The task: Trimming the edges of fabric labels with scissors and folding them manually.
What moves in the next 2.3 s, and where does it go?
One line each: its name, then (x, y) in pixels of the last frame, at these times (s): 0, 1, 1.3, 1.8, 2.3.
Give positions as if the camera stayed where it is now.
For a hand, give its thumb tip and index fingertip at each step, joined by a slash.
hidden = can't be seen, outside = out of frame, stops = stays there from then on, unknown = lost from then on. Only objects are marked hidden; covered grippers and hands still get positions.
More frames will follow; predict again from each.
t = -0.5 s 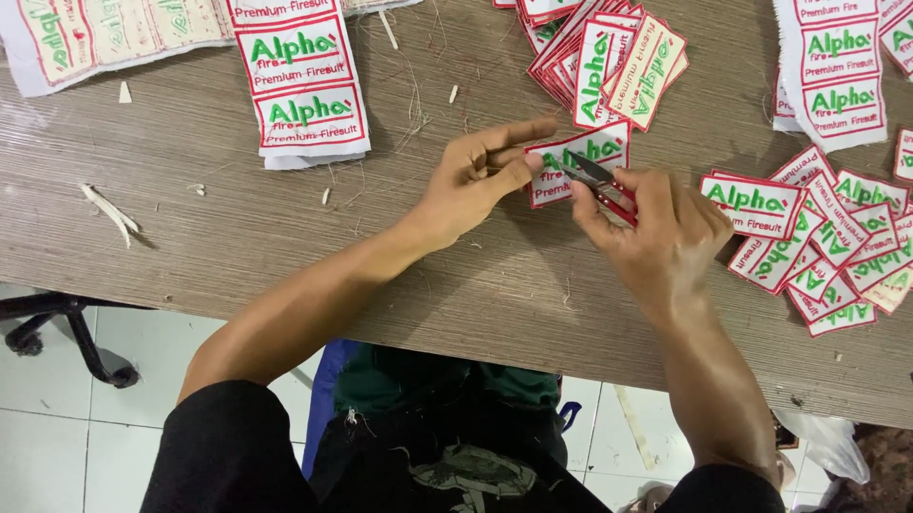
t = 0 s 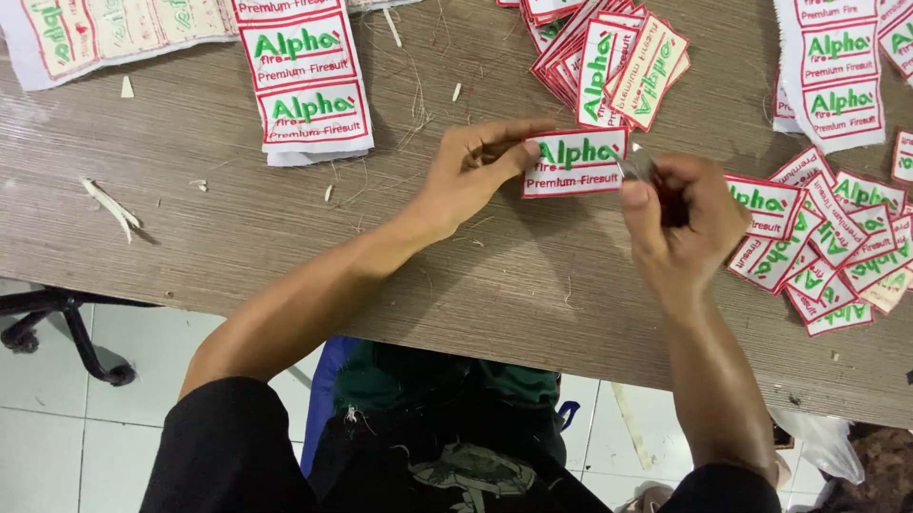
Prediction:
white Alpha fabric label with red border: (575, 162) (590, 165) (584, 158) (584, 172) (576, 188)
red-handled thread snips: (651, 180) (600, 185) (602, 189) (593, 196) (618, 209)
left hand: (536, 150)/(551, 129) (540, 151)/(547, 137) (538, 142)/(545, 132) (542, 152)/(548, 142) (553, 165)/(563, 150)
right hand: (634, 183)/(653, 173) (576, 181)/(615, 172) (582, 185)/(614, 177) (569, 190)/(601, 185) (577, 183)/(585, 168)

